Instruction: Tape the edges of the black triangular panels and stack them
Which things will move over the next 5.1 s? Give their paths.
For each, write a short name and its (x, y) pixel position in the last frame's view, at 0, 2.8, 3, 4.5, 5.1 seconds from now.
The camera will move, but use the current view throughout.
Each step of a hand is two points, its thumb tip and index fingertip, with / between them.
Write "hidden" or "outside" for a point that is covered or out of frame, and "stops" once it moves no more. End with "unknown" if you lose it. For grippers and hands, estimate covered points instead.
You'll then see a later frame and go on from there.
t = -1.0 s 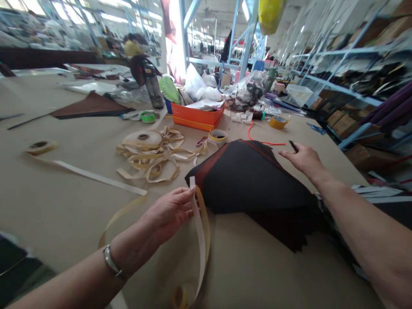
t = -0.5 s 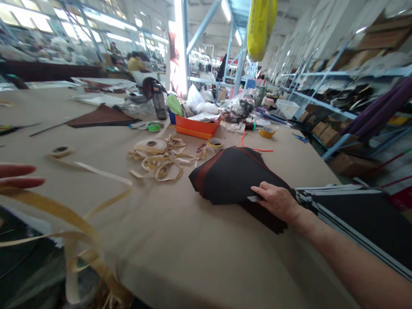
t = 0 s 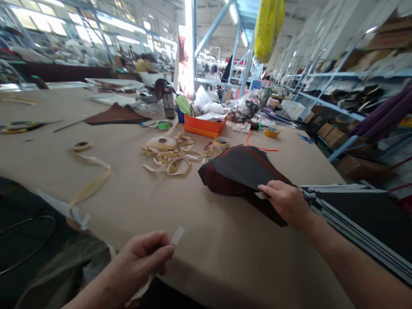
black triangular panel: (243, 168) (245, 219) stops
long strip of beige tape: (164, 253) (240, 260) (230, 260) (150, 242) (162, 246)
small yellow-handled knife: (262, 196) (303, 267) (299, 267) (211, 270) (209, 244)
left hand: (180, 249)/(169, 264) (204, 249)/(189, 259) (180, 247)/(162, 258) (97, 222)/(91, 227) (160, 232)/(160, 232)
right hand: (266, 191)/(258, 189) (300, 273)/(299, 279) (296, 271)/(300, 280) (218, 264)/(205, 265) (206, 249)/(207, 258)

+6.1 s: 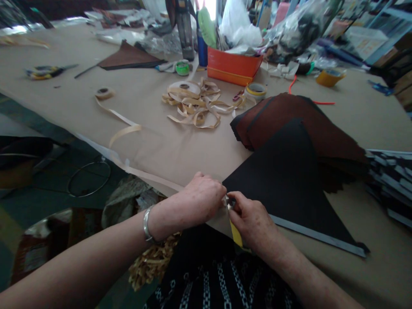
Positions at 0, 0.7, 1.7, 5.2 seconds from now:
black triangular panel: (293, 185) (285, 180) (282, 229) (279, 230)
long strip of beige tape: (167, 184) (182, 198) (200, 189) (197, 158)
small yellow-handled knife: (234, 223) (367, 209) (303, 303) hidden
left hand: (221, 204)/(217, 208) (248, 215)/(242, 220) (267, 202)/(255, 205) (171, 134)/(160, 139)
right hand: (232, 210)/(224, 201) (351, 209)/(345, 209) outside unknown

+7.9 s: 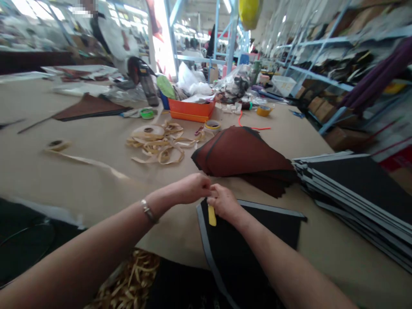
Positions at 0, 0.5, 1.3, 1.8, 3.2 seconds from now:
black triangular panel: (251, 249) (240, 239) (303, 209) (367, 179) (367, 179)
long strip of beige tape: (122, 176) (167, 202) (168, 204) (172, 201) (138, 202)
small yellow-handled knife: (211, 210) (323, 247) hidden hidden hidden
left hand: (211, 194)/(203, 198) (215, 205)/(209, 209) (208, 204)/(205, 204) (211, 202)/(208, 205) (201, 197)/(197, 202)
right hand: (209, 201)/(209, 193) (310, 233)/(308, 233) unknown

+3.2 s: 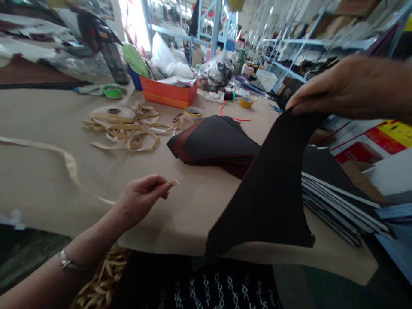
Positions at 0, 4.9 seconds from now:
long strip of beige tape: (90, 193) (141, 226)
left hand: (174, 185)/(170, 192) (128, 211)/(129, 214)

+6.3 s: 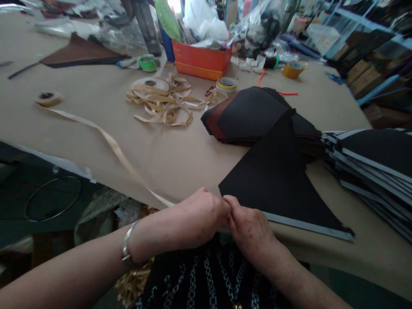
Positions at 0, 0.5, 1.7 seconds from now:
black triangular panel with brown back: (280, 180) (275, 175) (297, 242)
long strip of beige tape: (148, 189) (166, 196) (209, 197)
small yellow-handled knife: hidden (329, 189) (347, 224)
left hand: (219, 222)/(215, 229) (234, 213)/(231, 219) (270, 218)/(255, 227)
right hand: (229, 217)/(222, 201) (319, 175)/(313, 177) (326, 231)/(313, 220)

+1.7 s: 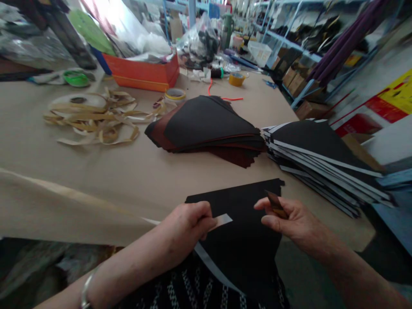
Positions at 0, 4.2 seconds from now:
long strip of beige tape: (145, 219) (107, 223)
small yellow-handled knife: (276, 205) (188, 211)
left hand: (214, 221)/(202, 234) (53, 209)/(64, 212)
right hand: (261, 217)/(255, 209) (187, 215)/(180, 213)

